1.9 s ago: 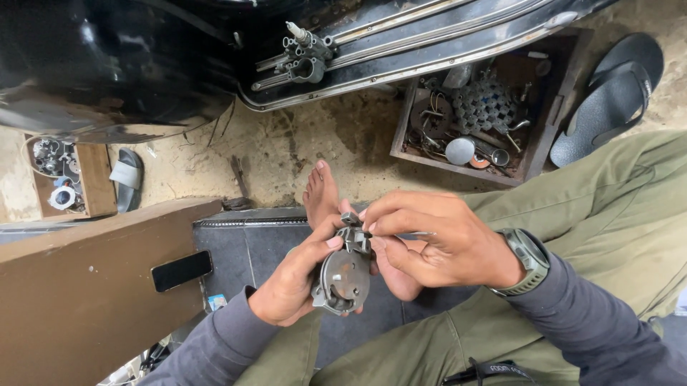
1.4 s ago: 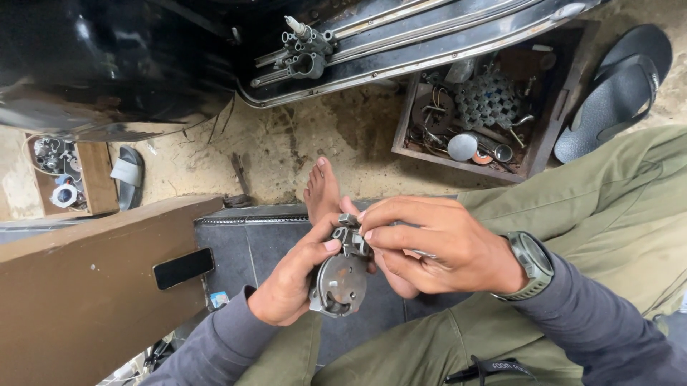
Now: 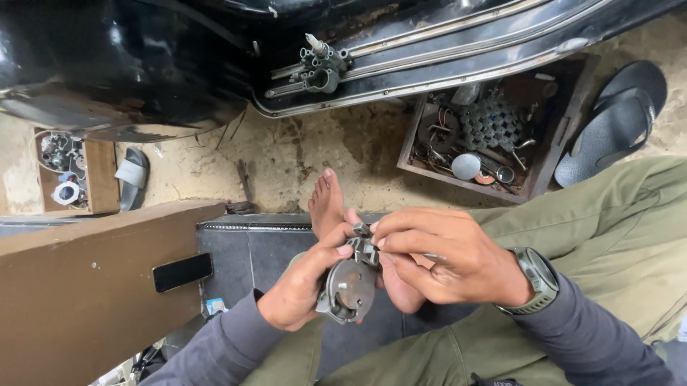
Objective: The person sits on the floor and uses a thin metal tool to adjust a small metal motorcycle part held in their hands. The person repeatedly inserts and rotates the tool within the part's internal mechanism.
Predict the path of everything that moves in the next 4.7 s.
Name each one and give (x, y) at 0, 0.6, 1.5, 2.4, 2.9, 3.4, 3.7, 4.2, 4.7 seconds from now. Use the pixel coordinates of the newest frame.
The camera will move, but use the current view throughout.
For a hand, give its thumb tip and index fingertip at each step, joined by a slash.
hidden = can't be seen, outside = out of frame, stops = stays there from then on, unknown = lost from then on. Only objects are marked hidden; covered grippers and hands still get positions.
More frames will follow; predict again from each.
left hand: (350, 245)/(381, 225) (352, 252)/(377, 245) (351, 250)/(377, 244) (351, 248)/(374, 243) (349, 248)/(374, 246) (351, 252)/(373, 247) (352, 255)/(373, 252) (350, 252)/(373, 252) (348, 251)/(374, 243)
right hand: (391, 254)/(387, 251) (395, 257)/(388, 254) (398, 255)/(392, 254) (393, 255)/(385, 250) (395, 259)/(387, 255) (399, 261)/(389, 261) (398, 267)/(389, 262) (396, 260)/(390, 261) (397, 260)/(389, 258)

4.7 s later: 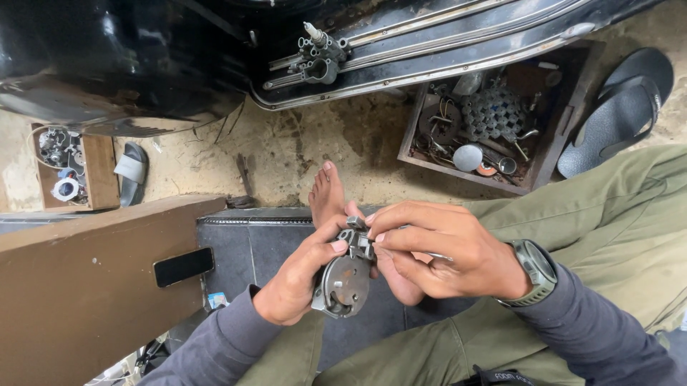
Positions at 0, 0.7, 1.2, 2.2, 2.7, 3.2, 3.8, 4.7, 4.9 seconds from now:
thin metal rod tool: (412, 250) (411, 248) (430, 236) (419, 237) (417, 243) (416, 259) (413, 249) (413, 250) (409, 246)
left hand: (345, 242)/(371, 234) (343, 239)/(375, 229) (347, 244)/(384, 220) (351, 245)/(360, 236) (350, 247)/(374, 225) (349, 249)/(372, 224) (351, 238)/(371, 225) (350, 240)/(372, 230) (346, 232)/(365, 228)
right hand: (394, 249)/(385, 248) (394, 250)/(385, 247) (413, 241)/(404, 234) (401, 245)/(398, 237) (403, 251)/(397, 241) (394, 258)/(395, 255) (392, 252)/(393, 246) (393, 254)/(394, 249) (387, 250)/(389, 242)

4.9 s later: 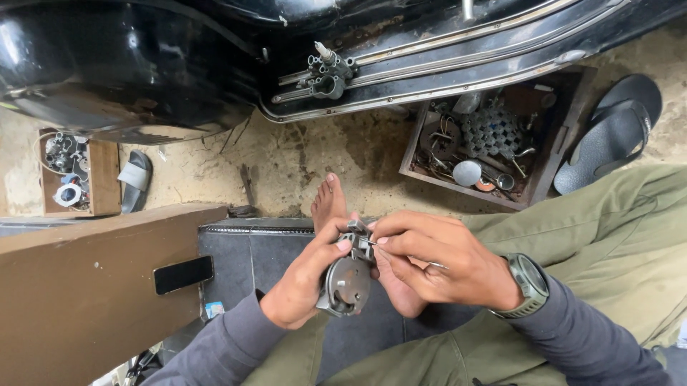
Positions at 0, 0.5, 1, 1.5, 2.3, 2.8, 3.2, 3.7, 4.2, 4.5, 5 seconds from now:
grey metal motorcycle part with round disc: (347, 273) (347, 274) (348, 268) (357, 260) (354, 267) (352, 267) (350, 269) (350, 271) (351, 270) (350, 266) (343, 267)
thin metal rod tool: (408, 254) (408, 257) (449, 230) (442, 230) (424, 239) (423, 249) (423, 255) (424, 259) (421, 256) (420, 255) (410, 260)
left hand: (348, 241)/(365, 238) (349, 243)/(368, 238) (339, 244)/(366, 222) (344, 243)/(358, 203) (362, 251)/(365, 228) (362, 255)/(370, 229) (361, 257)/(370, 231) (360, 252)/(370, 234) (359, 255)/(366, 235) (357, 253)/(372, 234) (344, 249)/(369, 231)
right hand: (387, 258)/(389, 250) (388, 258)/(390, 253) (426, 228)/(425, 221) (420, 231)/(420, 226) (400, 242)/(402, 240) (404, 251)/(400, 249) (404, 255)/(397, 251) (403, 257)/(397, 253) (404, 256)/(401, 254) (403, 256)/(403, 251) (392, 256)/(385, 246)

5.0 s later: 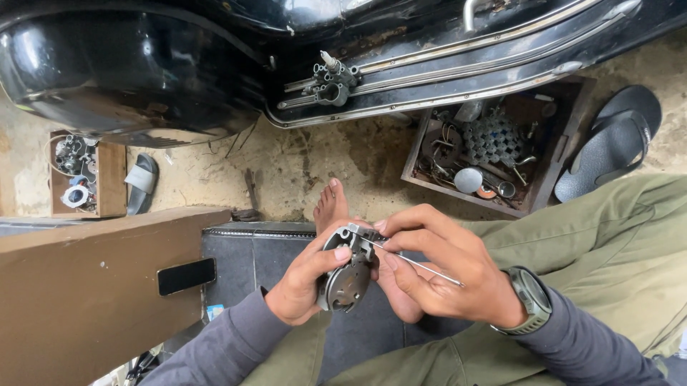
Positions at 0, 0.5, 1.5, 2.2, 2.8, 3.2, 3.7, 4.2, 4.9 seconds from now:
left hand: (348, 251)/(373, 235) (352, 241)/(377, 238) (350, 240)/(372, 245) (358, 245)/(375, 241) (356, 244)/(368, 243) (358, 247)/(368, 252) (362, 251)/(374, 243) (361, 250)/(373, 250) (361, 250)/(370, 250)

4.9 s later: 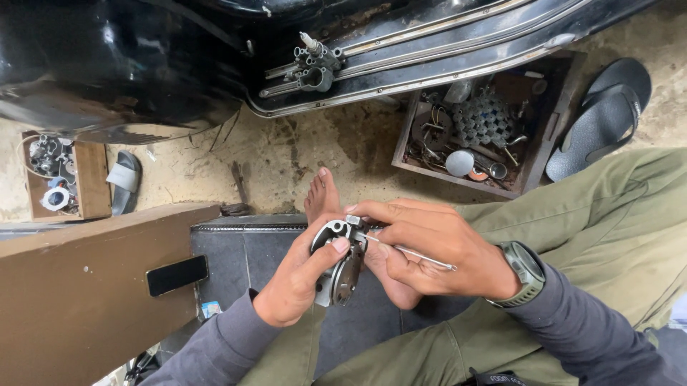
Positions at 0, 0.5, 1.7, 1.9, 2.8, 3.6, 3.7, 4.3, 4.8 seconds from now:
grey metal motorcycle part with round disc: (338, 263) (337, 262) (340, 260) (341, 260) (342, 256) (343, 262) (344, 264) (349, 277) (349, 267)
thin metal rod tool: (408, 251) (406, 250) (411, 249) (411, 248) (399, 250) (404, 262) (413, 259) (426, 260) (419, 255)
left hand: (345, 240)/(356, 239) (343, 241)/(357, 239) (345, 236)/(363, 225) (345, 237)/(363, 225) (346, 233)/(363, 217) (347, 239)/(364, 221) (348, 241)/(366, 219) (354, 250)/(378, 246) (353, 238)/(371, 243)
right hand: (385, 242)/(374, 247) (389, 245)/(378, 247) (392, 239)/(380, 245) (390, 240)/(381, 244) (372, 244)/(367, 245) (375, 253)/(369, 259) (382, 258)/(380, 256) (397, 257)/(402, 257) (393, 249)/(397, 247)

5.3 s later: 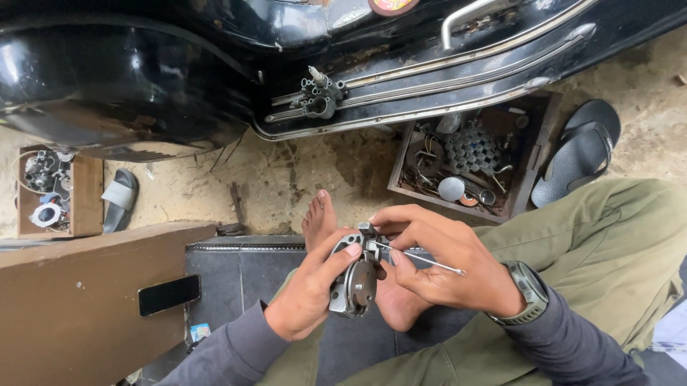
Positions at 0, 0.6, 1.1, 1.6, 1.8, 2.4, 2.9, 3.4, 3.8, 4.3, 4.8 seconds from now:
grey metal motorcycle part with round disc: (354, 274) (357, 275) (357, 275) (359, 278) (356, 278) (356, 278) (347, 271) (344, 262) (345, 263) (349, 269) (353, 278)
thin metal rod tool: (418, 257) (416, 258) (414, 253) (410, 252) (404, 258) (403, 260) (399, 255) (394, 246) (396, 245) (396, 249) (398, 254)
left hand: (358, 244)/(372, 258) (359, 242)/(375, 228) (357, 242)/(374, 242) (361, 243)/(369, 245) (350, 234)/(360, 254) (356, 240)/(370, 243) (347, 231)/(368, 262) (341, 225)/(371, 259) (342, 226)/(374, 257) (346, 232)/(367, 245) (354, 242)/(367, 252)
right hand: (395, 251)/(399, 253) (390, 253)/(392, 250) (388, 247)/(392, 247) (386, 249)/(390, 246) (380, 254)/(388, 251) (378, 253)/(382, 250) (376, 248)/(377, 240) (375, 239)/(374, 234) (376, 239)/(374, 230) (374, 242)/(374, 234) (377, 248)/(378, 245)

